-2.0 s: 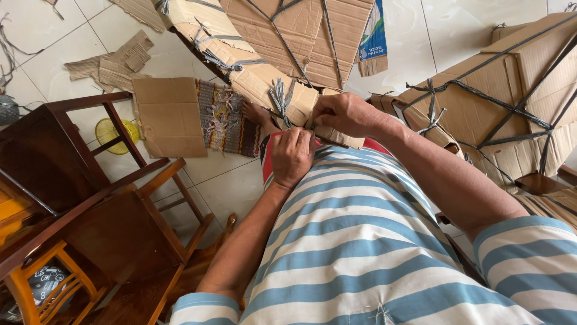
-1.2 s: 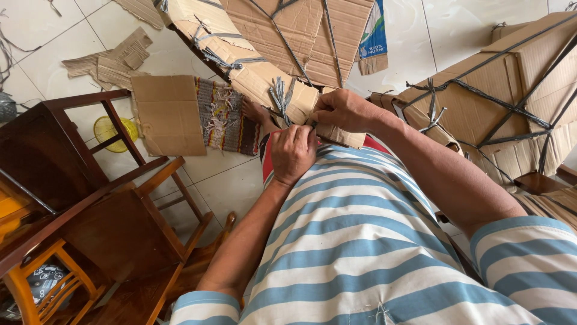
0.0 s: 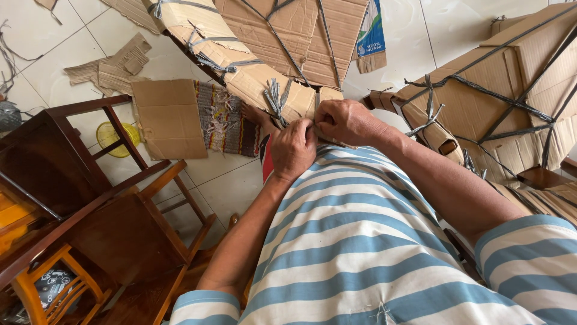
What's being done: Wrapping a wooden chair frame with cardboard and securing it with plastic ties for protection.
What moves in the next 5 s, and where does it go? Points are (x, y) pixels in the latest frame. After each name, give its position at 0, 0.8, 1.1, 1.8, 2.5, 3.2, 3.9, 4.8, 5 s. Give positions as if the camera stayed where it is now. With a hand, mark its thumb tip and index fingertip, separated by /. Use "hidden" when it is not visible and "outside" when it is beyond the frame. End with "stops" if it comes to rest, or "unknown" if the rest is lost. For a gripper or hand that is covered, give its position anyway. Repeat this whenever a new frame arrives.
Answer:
left hand: (311, 128)/(310, 125) (315, 133)/(310, 125) (313, 130)/(310, 123) (311, 133)/(307, 121) (302, 137)/(298, 139) (317, 131)/(314, 133) (300, 133)/(299, 131) (302, 142)/(303, 143) (299, 144)/(302, 144)
right hand: (318, 128)/(320, 121) (324, 129)/(326, 121) (324, 127)/(322, 116) (320, 127)/(317, 119) (321, 115)/(322, 113) (317, 129)/(316, 121) (321, 113)/(323, 112) (318, 111)/(322, 115) (321, 105)/(323, 111)

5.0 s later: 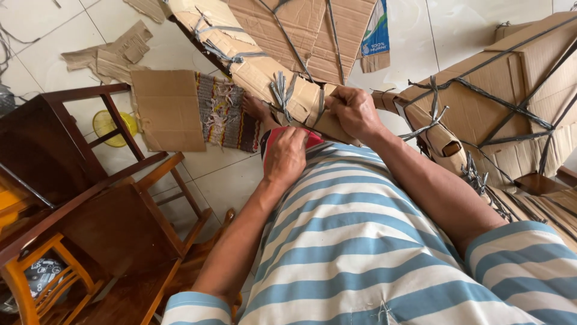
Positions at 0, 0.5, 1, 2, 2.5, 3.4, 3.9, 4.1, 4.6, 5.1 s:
left hand: (302, 140)/(306, 140) (313, 121)/(317, 124) (321, 121)/(322, 119) (311, 118)/(307, 114) (315, 128)/(304, 106) (313, 126)/(306, 106) (312, 126)/(314, 124) stops
right hand: (327, 101)/(329, 107) (336, 109)/(338, 110) (325, 113)/(326, 118) (321, 121)/(320, 116) stops

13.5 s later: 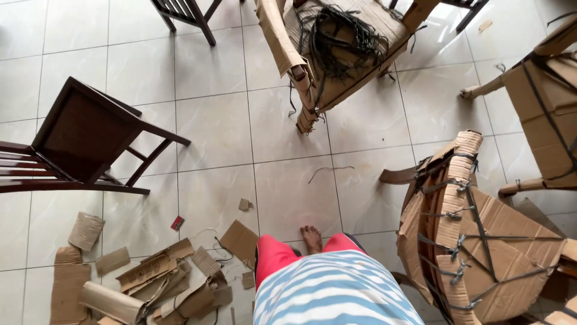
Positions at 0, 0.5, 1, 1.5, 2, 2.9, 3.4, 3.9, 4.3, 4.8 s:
bundle of black plastic ties: (341, 41) (341, 41) (341, 41) (341, 41) (341, 41) (341, 41) (341, 41) (347, 38) (347, 49) (350, 23)

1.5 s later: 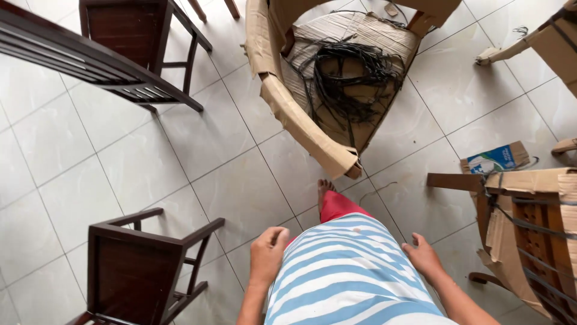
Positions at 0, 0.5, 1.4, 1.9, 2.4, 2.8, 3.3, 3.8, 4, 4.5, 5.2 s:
bundle of black plastic ties: (353, 78) (353, 78) (353, 78) (353, 78) (353, 79) (354, 87) (355, 68) (354, 88) (356, 91) (356, 87) (351, 88)
left hand: (284, 233)/(289, 235) (262, 205)/(259, 205) (270, 40)/(241, 24) (260, 40)/(242, 33) (260, 38)/(242, 32) (260, 33)/(245, 28) (261, 36)/(244, 29) (257, 39)/(240, 32) (258, 35)/(243, 29) (259, 32)/(241, 24) (257, 36)/(239, 29)
right hand: (404, 245)/(414, 234) (373, 143)/(374, 138) (323, 135)/(328, 134) (324, 126)/(325, 127) (322, 75)/(325, 78) (328, 79)/(327, 85) (351, 42)/(348, 44) (309, 80)/(308, 81) (300, 80)/(302, 81) (297, 81)/(296, 87) (322, 85)/(323, 85)

